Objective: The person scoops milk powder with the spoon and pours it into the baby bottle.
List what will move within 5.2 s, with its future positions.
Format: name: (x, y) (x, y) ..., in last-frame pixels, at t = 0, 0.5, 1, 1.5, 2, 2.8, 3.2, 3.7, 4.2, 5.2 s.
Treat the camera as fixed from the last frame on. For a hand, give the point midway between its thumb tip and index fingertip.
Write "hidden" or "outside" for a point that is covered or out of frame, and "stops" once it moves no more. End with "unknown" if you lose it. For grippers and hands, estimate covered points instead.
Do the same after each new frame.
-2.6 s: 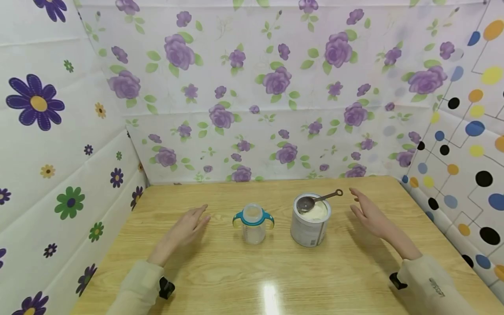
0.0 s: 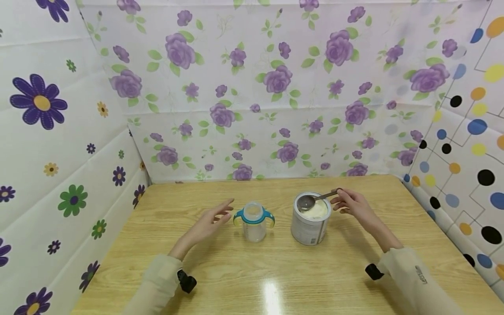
left hand: (230, 206) (236, 210) (239, 212) stops

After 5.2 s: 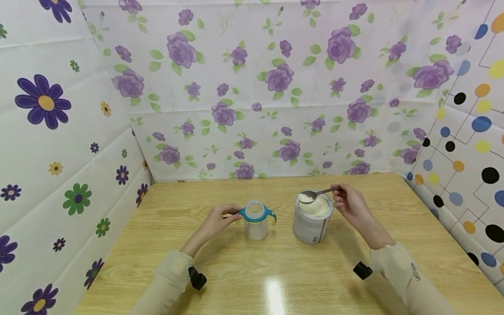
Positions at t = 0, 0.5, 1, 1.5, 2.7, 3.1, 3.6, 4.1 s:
dark long-handled spoon: (320, 192) (318, 192) (316, 191) (314, 190) (308, 188) (305, 187) (302, 188) (297, 188)
right hand: (330, 183) (329, 183) (326, 181) (325, 180) (319, 178) (317, 177) (313, 178) (308, 178)

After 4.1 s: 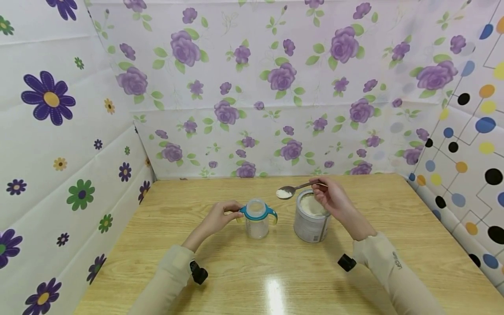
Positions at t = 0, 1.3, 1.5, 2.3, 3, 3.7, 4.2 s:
dark long-handled spoon: (298, 187) (289, 188) (287, 188) (280, 189) (275, 192) (272, 194) (269, 195)
right hand: (309, 177) (301, 177) (299, 178) (292, 179) (287, 181) (280, 182) (274, 184)

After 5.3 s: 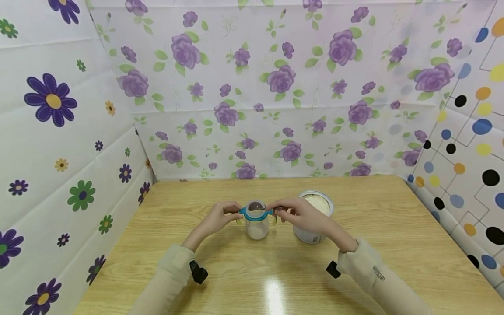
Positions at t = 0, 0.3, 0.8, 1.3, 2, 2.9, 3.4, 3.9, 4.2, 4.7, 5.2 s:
dark long-handled spoon: (269, 208) (269, 206) (270, 203) (274, 194) (282, 188) (289, 187) (295, 184) (300, 185) (303, 186) (310, 186) (317, 186)
right hand: (268, 208) (269, 206) (272, 200) (281, 188) (292, 180) (298, 179) (306, 176) (310, 176) (313, 176) (319, 175) (327, 174)

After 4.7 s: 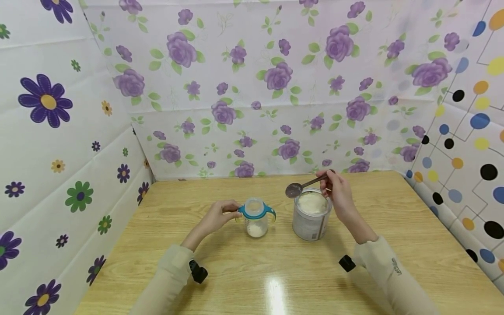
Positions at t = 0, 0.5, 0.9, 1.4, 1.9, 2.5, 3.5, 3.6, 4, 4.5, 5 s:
dark long-handled spoon: (308, 184) (315, 183) (320, 185) (322, 188) (322, 192) (329, 189) (322, 200) (321, 200) (319, 198) (319, 197) (323, 196)
right hand: (317, 172) (324, 171) (327, 172) (326, 175) (323, 178) (326, 180) (325, 186) (324, 187) (326, 185) (332, 184) (335, 184)

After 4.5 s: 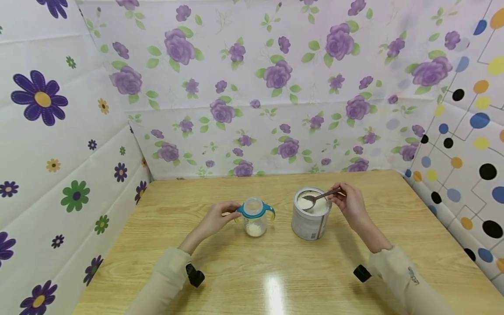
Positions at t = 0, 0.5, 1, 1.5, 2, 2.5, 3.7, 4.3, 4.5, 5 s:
dark long-handled spoon: (319, 197) (322, 195) (321, 191) (320, 190) (318, 189) (317, 189) (308, 188) (304, 187) stops
right hand: (332, 184) (335, 184) (334, 181) (333, 180) (332, 179) (331, 180) (321, 177) (317, 177) stops

